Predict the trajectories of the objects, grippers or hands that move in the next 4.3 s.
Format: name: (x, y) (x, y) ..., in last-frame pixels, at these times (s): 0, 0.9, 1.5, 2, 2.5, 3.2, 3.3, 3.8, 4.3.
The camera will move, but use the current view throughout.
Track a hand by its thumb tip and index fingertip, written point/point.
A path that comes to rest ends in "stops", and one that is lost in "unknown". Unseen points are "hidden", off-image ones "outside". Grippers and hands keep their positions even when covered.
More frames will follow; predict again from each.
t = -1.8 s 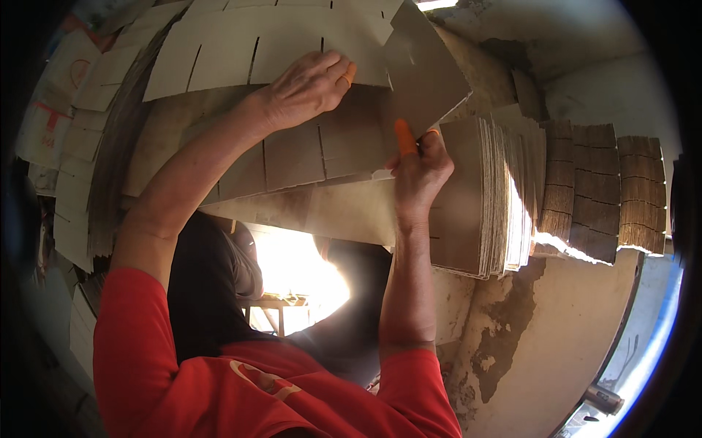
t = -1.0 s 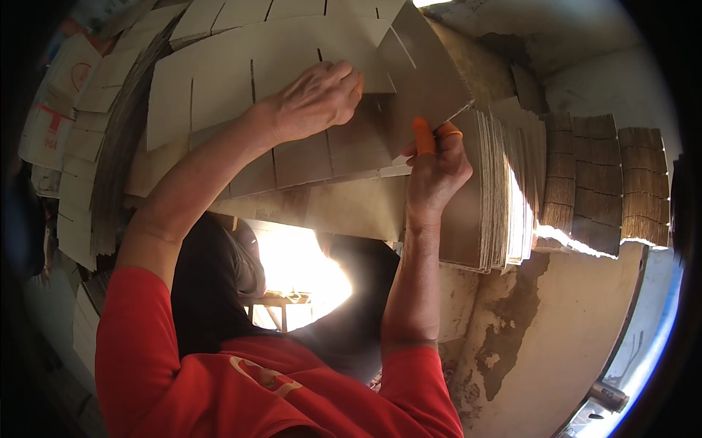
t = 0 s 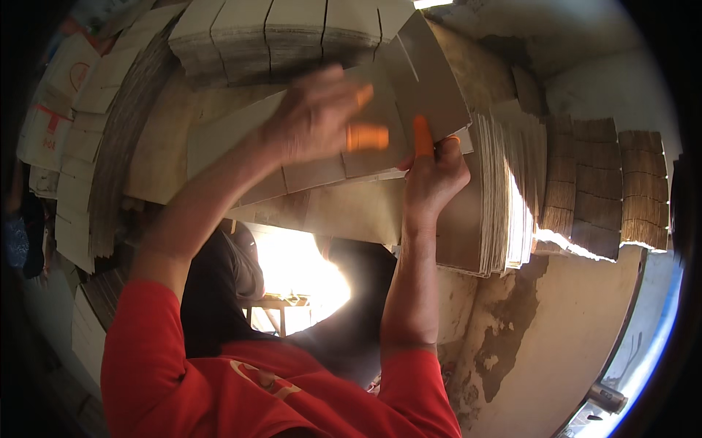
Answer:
cardboard divider grid: (329, 159) (338, 132) (335, 132) (307, 173) (285, 143) (272, 140) (270, 141) (275, 145) (274, 145)
long slotted cardboard strip: (296, 137) (311, 132) (307, 137) hidden hidden (260, 107) stops
long slotted cardboard strip: (291, 13) (278, 18) (291, 40) (259, 108) (231, 118) (195, 114) (202, 113) (230, 100) (237, 96)
short slotted cardboard sheet: (461, 203) (461, 203) (461, 203) (461, 203) (461, 203) (461, 203) (461, 203) (461, 203) (455, 187)
left hand: (368, 126)/(364, 90) (340, 18)/(350, 11) (348, 52)/(372, 38) (349, 138)/(372, 117) (248, 106)/(253, 76) (234, 146)/(240, 114) (238, 142)/(244, 111) (242, 152)/(252, 142) (238, 118)/(251, 108)
right hand: (417, 132)/(425, 156) (417, 147)/(421, 160) (416, 140)/(426, 125) (406, 141)/(435, 103) (354, 73)/(354, 58) (401, 214)/(404, 178) (399, 213)/(402, 174) (455, 201)/(480, 187) (483, 210)/(498, 208)

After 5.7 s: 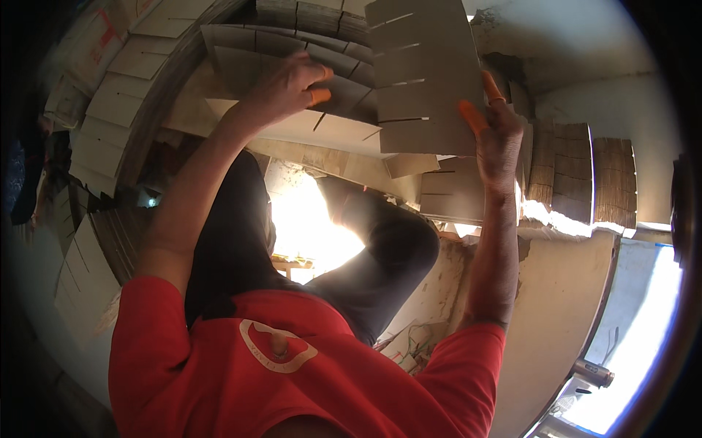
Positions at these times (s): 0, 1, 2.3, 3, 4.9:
cardboard divider grid: (318, 99) (318, 94) (329, 95) (344, 104) (321, 93)
short slotted cardboard sheet: (426, 77) (414, 78) (374, 96) (375, 129) (383, 107)
short slotted cardboard sheet: (452, 188) (452, 188) (452, 188) (464, 162) (320, 99)
left hand: (323, 96)/(326, 83) (317, 56)/(323, 40) (306, 56)/(312, 40) (273, 95)/(274, 75) (291, 110)/(292, 100)
right hand: (462, 105)/(482, 74) (450, 105)/(468, 74) (373, 143)/(379, 100) (480, 186)/(493, 184) (335, 122)/(331, 81)

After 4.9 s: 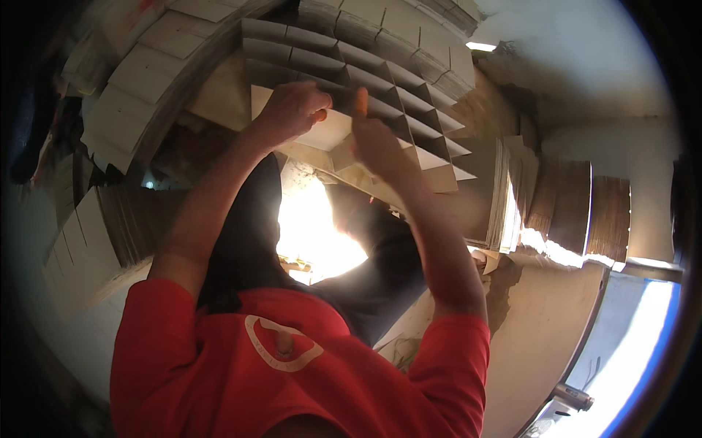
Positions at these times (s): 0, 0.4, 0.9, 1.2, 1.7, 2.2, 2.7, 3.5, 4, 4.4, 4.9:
cardboard divider grid: (351, 104) (366, 110) (362, 108) (361, 108) (310, 102) (296, 108) (331, 124) (340, 93) (344, 108) (352, 102) (182, 34)
short slotted cardboard sheet: (408, 126) (402, 147) (396, 147) (401, 147) hidden hidden hidden hidden hidden hidden hidden
short slotted cardboard sheet: (351, 109) (355, 125) (347, 123) (352, 126) hidden hidden hidden hidden hidden hidden hidden
short slotted cardboard sheet: (472, 197) (472, 197) (475, 183) (512, 174) (381, 58) (321, 57) (295, 64) (291, 80) hidden hidden hidden
left hand: (320, 115)/(322, 106) (296, 110)/(312, 81) (269, 103)/(277, 75) (274, 101)/(278, 73) (276, 107)/(279, 92) (279, 103)/(279, 95) (282, 102)/(282, 93) (279, 106)/(284, 88) (299, 67)/(332, 29) (304, 70)/(315, 60) (189, 9)/outside
right hand: (361, 134)/(362, 93) (481, 186)/(500, 179) (481, 202)/(491, 206) (520, 200)/(518, 202) (429, 78)/(458, 47) (375, 66)/(384, 36) (330, 70)/(329, 49) (293, 117)/(308, 74) (364, 106)/(387, 98) (371, 117)/(384, 113) (484, 177)/(509, 164)

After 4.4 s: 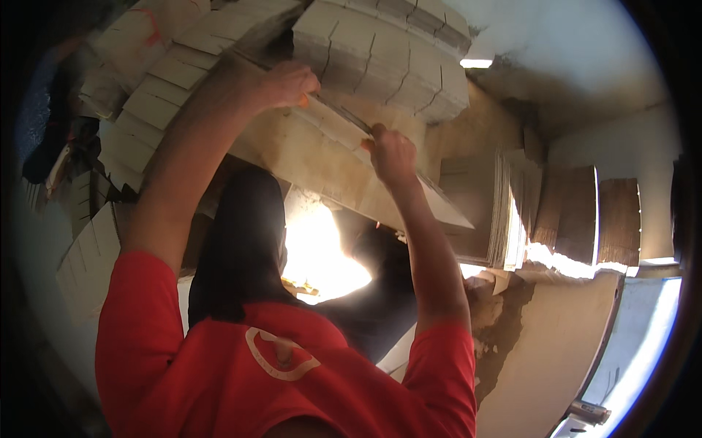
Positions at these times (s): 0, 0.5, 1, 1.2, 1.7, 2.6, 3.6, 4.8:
cardboard divider grid: (346, 129) (186, 69) (195, 65) (204, 57) stops
short slotted cardboard sheet: (469, 203) (469, 203) (469, 203) (476, 203) (557, 164) (511, 118) (501, 116) (483, 118)
long slotted cardboard strip: (384, 46) (384, 46) (384, 46) (384, 46) (384, 46) (378, 47) (369, 86) (375, 140)
long slotted cardboard strip: hidden hidden hidden hidden hidden hidden (393, 43) (382, 60)
left hand: (300, 101)/(310, 91) (193, 46)/(197, 24) (212, 87)/(187, 82) (206, 74)/(192, 72) (330, 77)/(332, 52) (408, 70)/(400, 70) (399, 120)/(409, 111) (404, 90)/(416, 86)
right hand: (365, 143)/(377, 138) (480, 195)/(504, 179) (484, 225)/(496, 218) (489, 220)/(496, 227) (529, 199)/(527, 205) (484, 162)/(482, 161) (461, 151)/(456, 152) (448, 166)/(441, 150)

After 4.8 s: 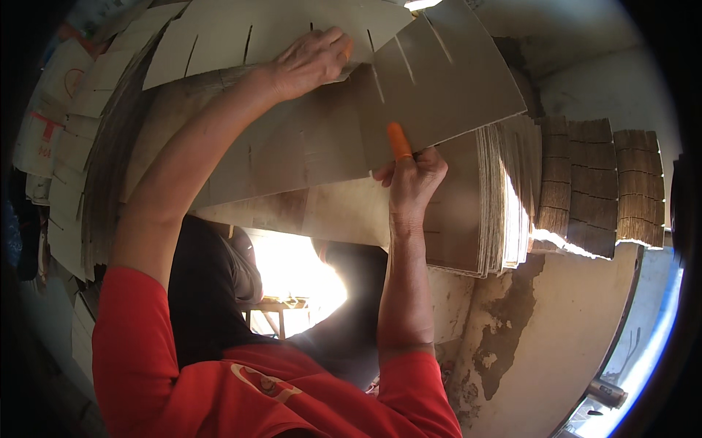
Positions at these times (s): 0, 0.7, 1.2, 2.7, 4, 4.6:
short slotted cardboard sheet: (439, 82) (443, 85) (427, 83) (425, 96) (424, 94) (405, 81)
long slotted cardboard strip: (291, 148) (292, 178) hidden hidden hidden hidden
long slotted cardboard strip: (274, 35) (275, 104) (294, 138) hidden hidden hidden
long slotted cardboard strip: hidden (287, 20) (281, 18) (294, 134) (311, 135) (290, 133)
long slotted cardboard strip: hidden hidden hidden (294, 25) (302, 37) (243, 104)
left hand: (326, 61)/(341, 50) (334, 149)/(340, 140) (328, 40)/(327, 22) (365, 159)/(366, 120) (346, 57)/(369, 42) (333, 139)/(347, 122)
right hand: (406, 155)/(391, 134) (408, 147)/(409, 135) (395, 137)/(396, 139) (410, 148)/(416, 155) (402, 145)/(409, 144) (391, 143)/(442, 88)

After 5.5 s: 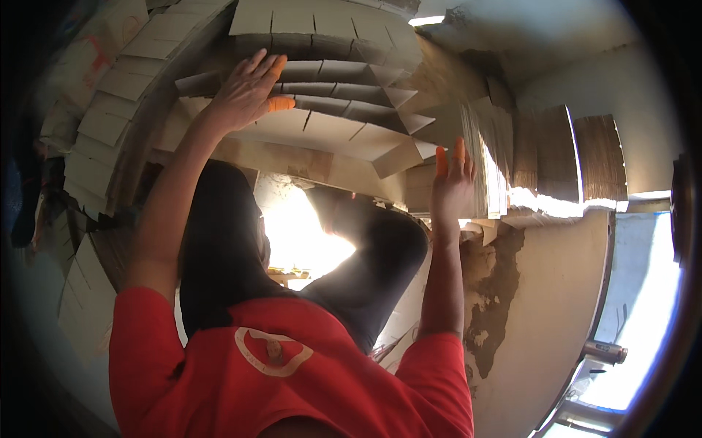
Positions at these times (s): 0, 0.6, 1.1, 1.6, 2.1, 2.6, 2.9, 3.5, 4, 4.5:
short slotted cardboard sheet: (397, 126) (397, 132) (400, 138) (400, 164) (400, 166) (399, 167) (398, 168) (390, 166) (386, 169) (400, 143)
long slotted cardboard strip: (307, 129) (319, 131) (320, 144) (314, 148) (309, 148) (309, 147) (307, 148) (307, 149) (304, 150) (311, 152)
long slotted cardboard strip: (313, 107) (327, 108) (317, 116) (310, 115) (309, 116) (309, 116) (304, 119) (307, 118) stops
long slotted cardboard strip: (313, 91) (322, 89) (313, 92) (300, 91) (293, 92) (298, 92) (298, 93) (288, 88) (295, 91) (307, 97)
long slotted cardboard strip: (307, 72) (308, 71) (304, 72) (290, 71) (286, 73) (286, 73) (282, 73) (279, 67) (284, 68) (305, 73)
short slotted cardboard sheet: (437, 159) (446, 156) (483, 103) (401, 88) (406, 88) (403, 91) (391, 91) (356, 97) (350, 104) (361, 142)
left hand: (285, 97)/(282, 53) (309, 122)/(317, 107) (318, 137)/(319, 127) (306, 141)/(305, 133) (305, 139)/(305, 132) (302, 108)/(308, 95) (285, 112)/(291, 104) (288, 113)/(293, 105) (287, 109)/(289, 104) (282, 128)/(278, 103)
right hand: (441, 151)/(459, 138) (457, 184)/(478, 175) (502, 149)/(520, 133) (443, 123)/(464, 91) (445, 122)/(465, 89) (435, 127)/(457, 96) (428, 127)/(447, 93) (387, 143)/(388, 101) (378, 146)/(378, 114) (451, 161)/(468, 150)

